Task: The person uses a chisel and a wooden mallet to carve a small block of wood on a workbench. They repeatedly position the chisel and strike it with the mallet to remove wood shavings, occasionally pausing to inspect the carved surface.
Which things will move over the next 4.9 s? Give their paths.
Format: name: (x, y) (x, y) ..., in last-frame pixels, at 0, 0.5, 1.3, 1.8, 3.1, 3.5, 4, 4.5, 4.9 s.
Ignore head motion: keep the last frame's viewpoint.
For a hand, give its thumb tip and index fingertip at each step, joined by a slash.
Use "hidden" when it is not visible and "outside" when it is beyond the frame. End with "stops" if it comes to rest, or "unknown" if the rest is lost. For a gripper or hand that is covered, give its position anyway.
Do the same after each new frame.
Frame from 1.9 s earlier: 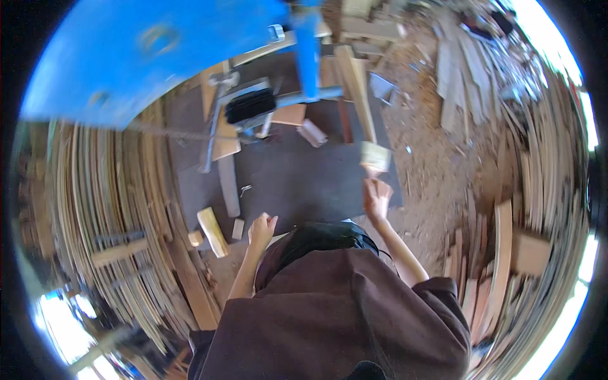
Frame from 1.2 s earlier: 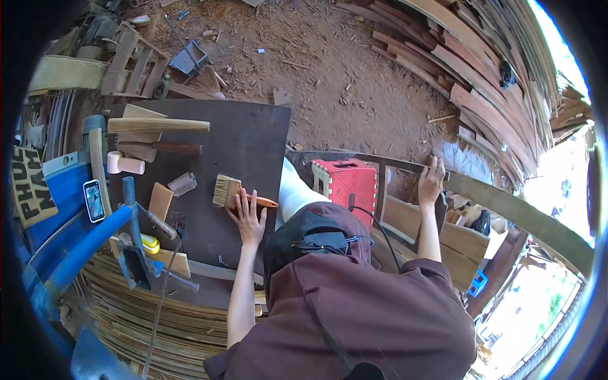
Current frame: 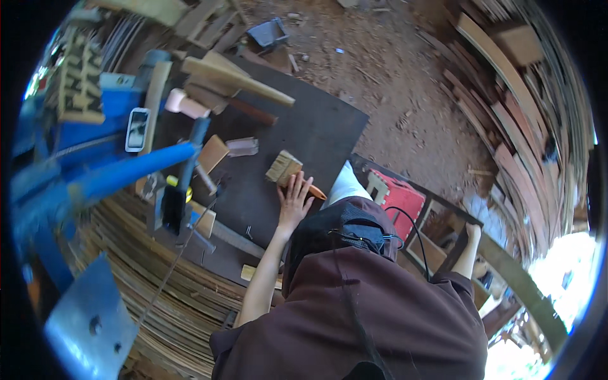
paintbrush with orange handle: (293, 175) (285, 176) (266, 192) (266, 192) (266, 192) (266, 192) (266, 192) (266, 192) (258, 200)
pale rounded wood block: (251, 274) (251, 274) (257, 276) (262, 269) (294, 187) (294, 191) (299, 194) (298, 171) (302, 171)
narrow chisel with long reddish handle: (242, 107) (242, 107) (262, 120) (295, 178) (321, 194) (325, 179) (304, 197) (307, 172) (292, 174)
left hand: (313, 199)/(310, 179) (302, 191)/(301, 176) (263, 261)/(246, 267) (267, 257)/(252, 272) (311, 183)/(297, 162) (296, 203)/(274, 193) (308, 206)/(286, 204) (309, 184)/(287, 180) (310, 187)/(286, 183)
right hand: (467, 214)/(473, 223) (374, 119)/(373, 108) (281, 127)/(280, 113) (333, 162)/(319, 146) (358, 184)/(346, 165) (359, 166)/(351, 151) (335, 179)/(321, 165) (340, 157)/(320, 148) (327, 156)/(306, 150)

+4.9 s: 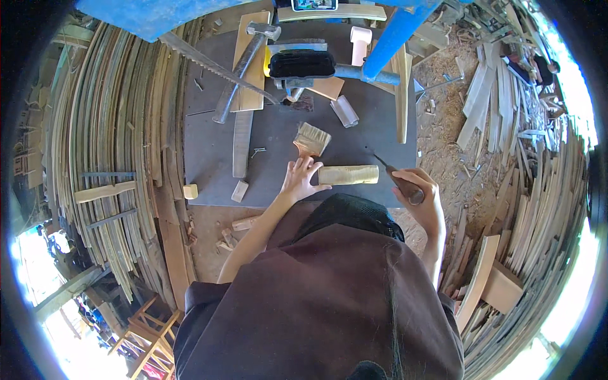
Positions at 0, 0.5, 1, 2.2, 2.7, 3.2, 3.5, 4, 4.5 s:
pale rounded wood block: (348, 175) (349, 175) (326, 171) (318, 161) (319, 159) (319, 160) (318, 160) (317, 160) (305, 167)
narrow chisel with long reddish handle: (393, 174) (390, 171) (394, 174) (381, 173) (381, 166) (374, 165) (374, 163) (371, 162) (379, 162)
left hand: (330, 188)/(321, 165) (338, 188)/(338, 164) (312, 181)/(306, 166) (315, 179)/(304, 158) (317, 174)/(307, 156) (317, 175)/(307, 157) (317, 175)/(307, 158) (317, 174)/(307, 157) (302, 163)/(303, 158)
right hand: (398, 192)/(398, 174) (393, 189)/(392, 171) (397, 193)/(397, 175) (395, 163)/(398, 173) (396, 164)/(404, 166) (381, 167)/(391, 172) (382, 165)/(394, 171) (379, 165)/(390, 169) (392, 163)/(402, 169)

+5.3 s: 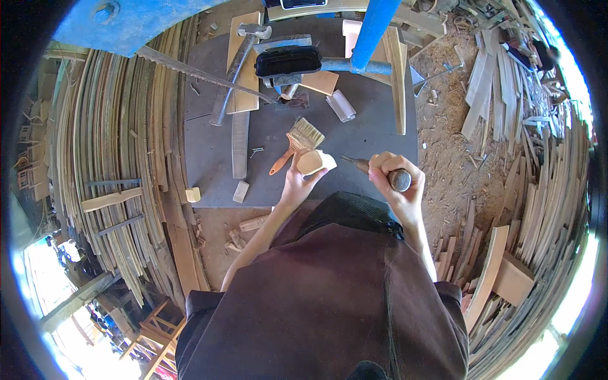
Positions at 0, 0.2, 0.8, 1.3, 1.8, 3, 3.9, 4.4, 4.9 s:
pale rounded wood block: (315, 162) (314, 166) (315, 171) (311, 170) (310, 171) (288, 178) (291, 176) (293, 173) (294, 182)
narrow chisel with long reddish handle: (367, 167) (365, 171) (358, 179) (356, 171) (349, 165) hidden (348, 135) stops
wide chisel with thick brown handle: (288, 91) (288, 91) (288, 91) (288, 91) (288, 91) (293, 94) (369, 150) (385, 160) (354, 172)
left hand: (325, 170)/(314, 152) (324, 172)/(313, 156) (323, 177)/(318, 157) (321, 176)/(310, 159) (320, 178)/(310, 156) (298, 186)/(282, 167) (301, 181)/(288, 164) (303, 178)/(291, 160) (302, 192)/(294, 170)
right hand: (370, 172)/(382, 177) (370, 176)/(383, 181) (365, 191)/(380, 195) (363, 177)/(377, 180) (352, 168)/(362, 171) (296, 94)/(289, 85) (368, 161)/(370, 156) (410, 187)/(410, 179) (379, 192)/(376, 183)

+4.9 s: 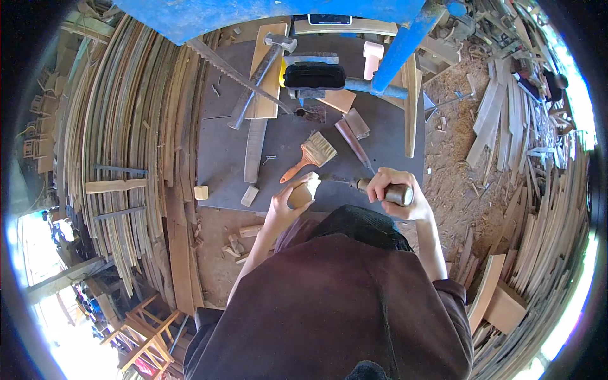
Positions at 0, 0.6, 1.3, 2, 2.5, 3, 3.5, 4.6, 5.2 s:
pale rounded wood block: (304, 192) (302, 189) (314, 195) (313, 195) (313, 195) (312, 196) (313, 198) (318, 189) (320, 193)
wide chisel with thick brown handle: (366, 185) (355, 176) (331, 208) (328, 202) (327, 196) (322, 199) (325, 192) (358, 189) (338, 201)
left hand: (310, 202)/(306, 180) (306, 196)/(300, 177) (317, 225)/(321, 200) (317, 227)/(319, 201) (319, 225)/(320, 200) (319, 226)/(319, 202) (318, 224)/(321, 199) (321, 207)/(322, 179) (318, 220)/(326, 200)
right hand: (386, 207)/(384, 199) (355, 175)/(358, 170) (340, 226)/(338, 219) (337, 227)/(336, 217) (336, 216)/(332, 209) (331, 218)/(328, 210) (327, 201)/(326, 196) (372, 214)/(368, 206) (354, 231)/(351, 221)

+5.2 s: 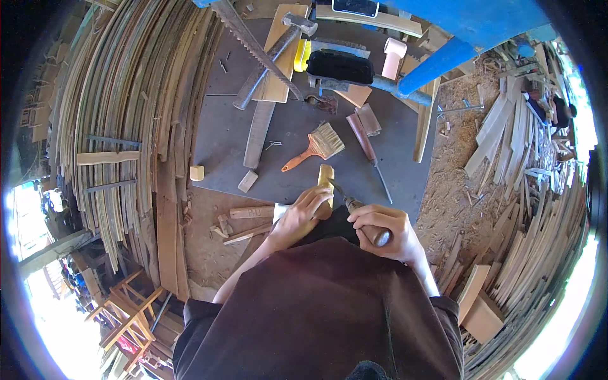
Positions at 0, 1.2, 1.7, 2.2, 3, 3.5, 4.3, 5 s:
pale rounded wood block: (325, 188) (323, 188) (324, 187) (330, 187) (332, 185) (333, 183) (335, 185) (336, 178)
wide chisel with thick brown handle: (355, 209) (349, 212) (347, 209) (359, 199) (357, 197) (351, 199) (359, 199) (320, 174)
left hand: (319, 216)/(331, 196) (318, 218)/(324, 195) (320, 218)/(327, 197) (316, 216)/(341, 201) (347, 210)/(345, 198) (350, 211)/(353, 189) (350, 209)/(355, 194) (333, 182)/(332, 177)
right hand: (360, 234)/(359, 225) (353, 238)/(352, 230) (349, 238)/(346, 222) (363, 219)/(361, 211) (362, 219)/(360, 209) (353, 223)/(351, 210) (356, 219)/(358, 206) (383, 171)/(387, 161)

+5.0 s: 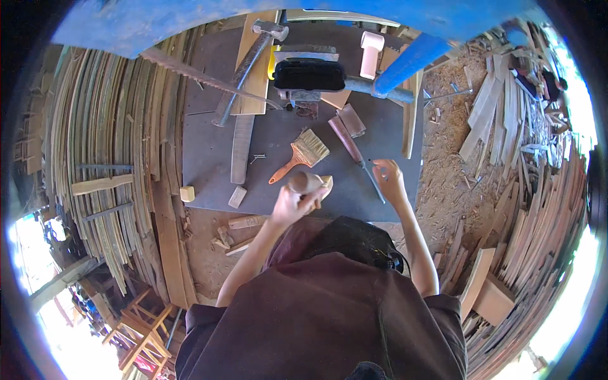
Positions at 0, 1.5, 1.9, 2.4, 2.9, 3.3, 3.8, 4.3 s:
pale rounded wood block: (322, 186) (322, 195) (322, 193) (323, 195) (316, 192) (316, 192) (317, 196) (312, 196)
narrow chisel with long reddish handle: (356, 154) (373, 191) (386, 181) (361, 194) (367, 167) (350, 166) stops
wide chisel with thick brown handle: (306, 184) (318, 176) (317, 174) (319, 177) (297, 173) (297, 174) (326, 183) (351, 184)
left hand: (319, 191)/(319, 186) (329, 190)/(325, 187) (330, 190)/(326, 188) (330, 193)/(327, 188) (312, 182)/(312, 180) (314, 186)/(314, 179) (322, 193)/(321, 178) (307, 196)/(296, 176)
right hand: (372, 171)/(375, 161) (391, 213)/(391, 202) (404, 214)/(407, 196) (385, 212)/(385, 200) (377, 180)/(376, 167) (346, 175)/(349, 155) (313, 185)/(320, 184) (341, 179)/(347, 184)

